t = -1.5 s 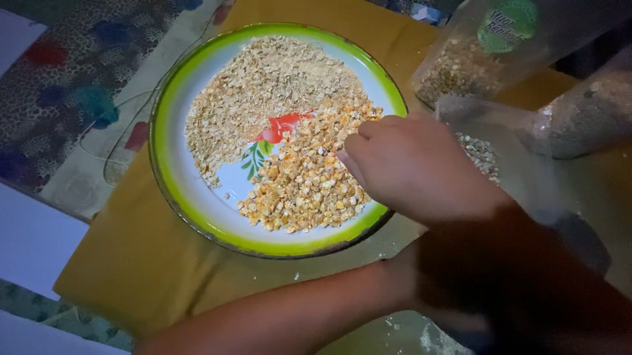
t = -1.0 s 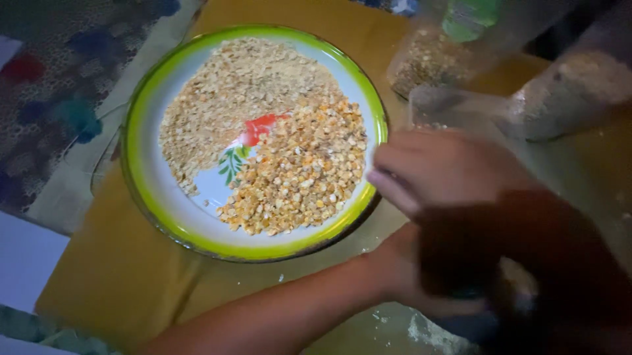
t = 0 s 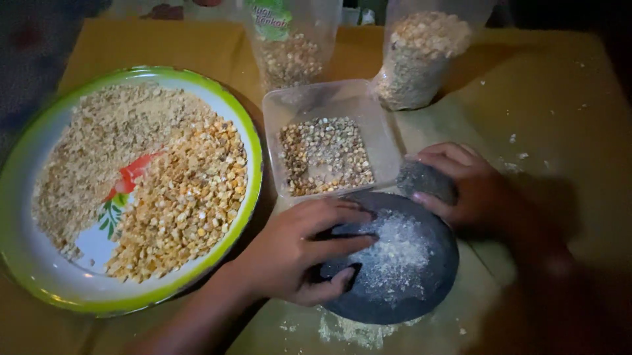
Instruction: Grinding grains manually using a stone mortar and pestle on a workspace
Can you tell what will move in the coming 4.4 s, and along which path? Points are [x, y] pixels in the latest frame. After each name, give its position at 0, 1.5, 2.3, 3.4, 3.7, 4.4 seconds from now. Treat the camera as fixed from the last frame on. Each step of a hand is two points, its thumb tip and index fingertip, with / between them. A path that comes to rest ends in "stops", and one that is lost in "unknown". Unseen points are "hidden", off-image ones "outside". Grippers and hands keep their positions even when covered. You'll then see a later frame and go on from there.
gray stone pestle: [427, 182] [402, 240] [411, 236] [400, 236] [396, 234] [398, 228]
left hand: [351, 271]/[373, 241] [361, 292]/[360, 204] [363, 297]/[364, 207] [361, 294]/[359, 199] [362, 294]/[361, 201] [364, 293]/[365, 213]
right hand: [418, 198]/[411, 159] [427, 273]/[368, 224] [407, 282]/[380, 222] [392, 272]/[369, 231] [397, 272]/[366, 227] [380, 272]/[366, 216]

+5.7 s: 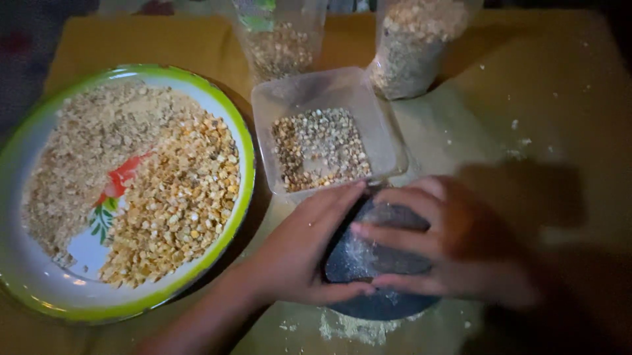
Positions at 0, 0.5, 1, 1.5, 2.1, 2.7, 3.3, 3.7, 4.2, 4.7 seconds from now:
gray stone pestle: [393, 238] [397, 235] [396, 229] [405, 236] [401, 236] [400, 234] [406, 235] [405, 233] [442, 184] [412, 227]
left hand: [370, 293]/[364, 189] [370, 292]/[365, 191] [370, 292]/[366, 193] [370, 292]/[367, 192] [370, 294]/[367, 193] [370, 293]/[369, 199] [371, 294]/[371, 202] [371, 294]/[371, 202] [370, 296]/[371, 235] [369, 296]/[368, 198]
right hand: [378, 283]/[358, 229] [378, 279]/[360, 222] [380, 273]/[369, 222] [389, 276]/[375, 217] [379, 276]/[371, 220] [379, 271]/[374, 221] [384, 271]/[379, 216] [384, 272]/[376, 219] [436, 211]/[424, 158] [394, 269]/[384, 214]

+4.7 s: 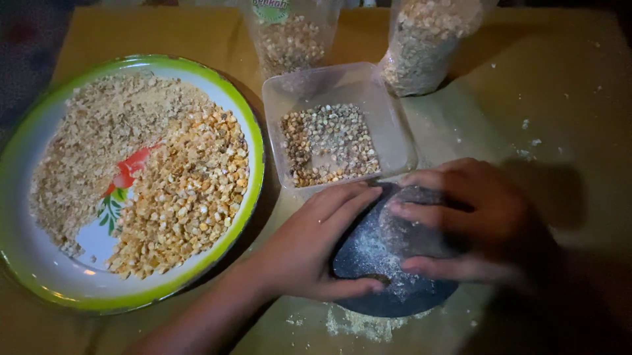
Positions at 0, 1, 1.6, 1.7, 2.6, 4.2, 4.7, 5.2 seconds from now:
gray stone pestle: [425, 224] [414, 230] [458, 179] [464, 163] [442, 171] hidden hidden hidden
left hand: [380, 291]/[380, 193] [383, 289]/[384, 198] [380, 291]/[389, 230] [380, 290]/[390, 229] [374, 296]/[381, 223] [358, 288]/[365, 202] [361, 202]/[371, 190] [303, 179]/[295, 163]
right hand: [404, 265]/[397, 210] [388, 270]/[387, 218] [457, 197]/[441, 159] [470, 177]/[441, 143] [425, 190]/[425, 148] unknown

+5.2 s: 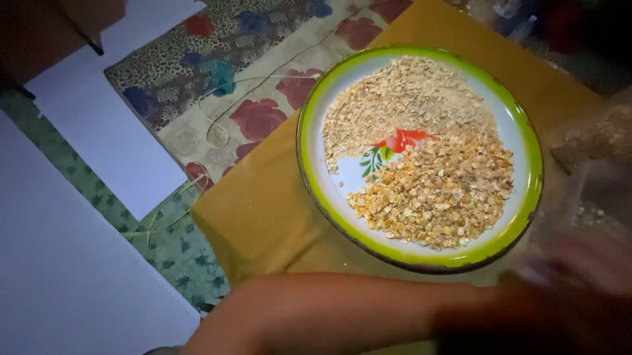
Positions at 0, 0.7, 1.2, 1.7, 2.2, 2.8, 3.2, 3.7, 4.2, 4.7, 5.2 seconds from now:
left hand: [542, 275]/[545, 257] [616, 305]/[613, 262] outside outside outside outside/[598, 300] outside/[580, 297] outside/[581, 299] outside/[591, 301] [630, 333]/[597, 322] outside

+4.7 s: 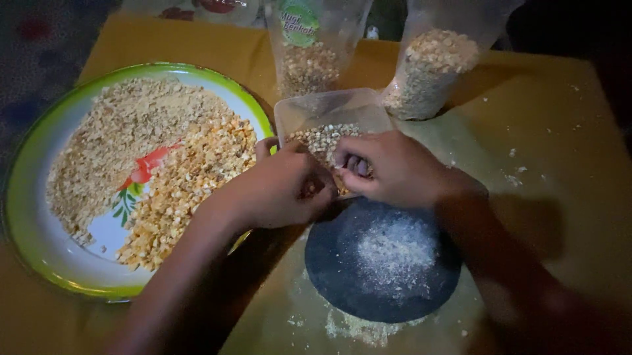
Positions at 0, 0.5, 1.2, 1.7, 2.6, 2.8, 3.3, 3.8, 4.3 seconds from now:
gray stone pestle: [470, 186] [470, 186] [470, 186] [470, 186] [445, 188] [455, 180] [441, 214] [437, 216] [435, 216]
left hand: [327, 194]/[302, 203] [339, 200]/[330, 203] [387, 256]/[385, 249] [394, 262]/[396, 239] [394, 292]/[403, 226] [392, 289]/[402, 218] [393, 285]/[394, 208] [390, 284]/[393, 204] [390, 284]/[391, 199]
right hand: [344, 176]/[344, 171] [348, 169]/[347, 166] [403, 238]/[407, 238] [440, 215]/[432, 210] [441, 219]/[425, 166] [448, 211]/[429, 160] [421, 270]/[404, 210] stops

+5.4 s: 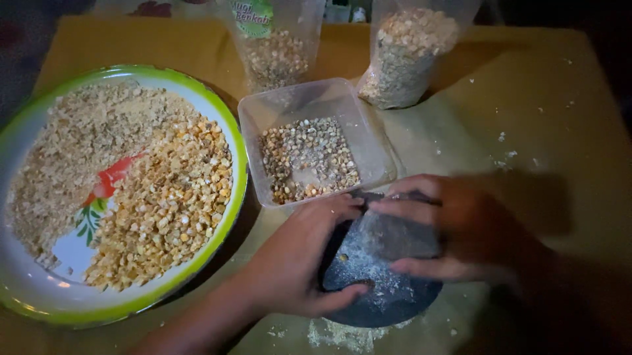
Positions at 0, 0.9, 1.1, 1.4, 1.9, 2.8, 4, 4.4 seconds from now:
gray stone pestle: [400, 231] [396, 229] [394, 226] [390, 226] [383, 236] [389, 232] [389, 241] [383, 237]
left hand: [365, 291]/[361, 219] [364, 285]/[356, 231] [362, 288]/[356, 208] [363, 291]/[354, 196] stops
right hand: [396, 270]/[380, 206] [385, 267]/[368, 213] [381, 262]/[367, 219] [372, 255]/[362, 215] [364, 276]/[348, 234] [373, 269]/[358, 234] [375, 275]/[359, 237] [372, 271]/[358, 237]

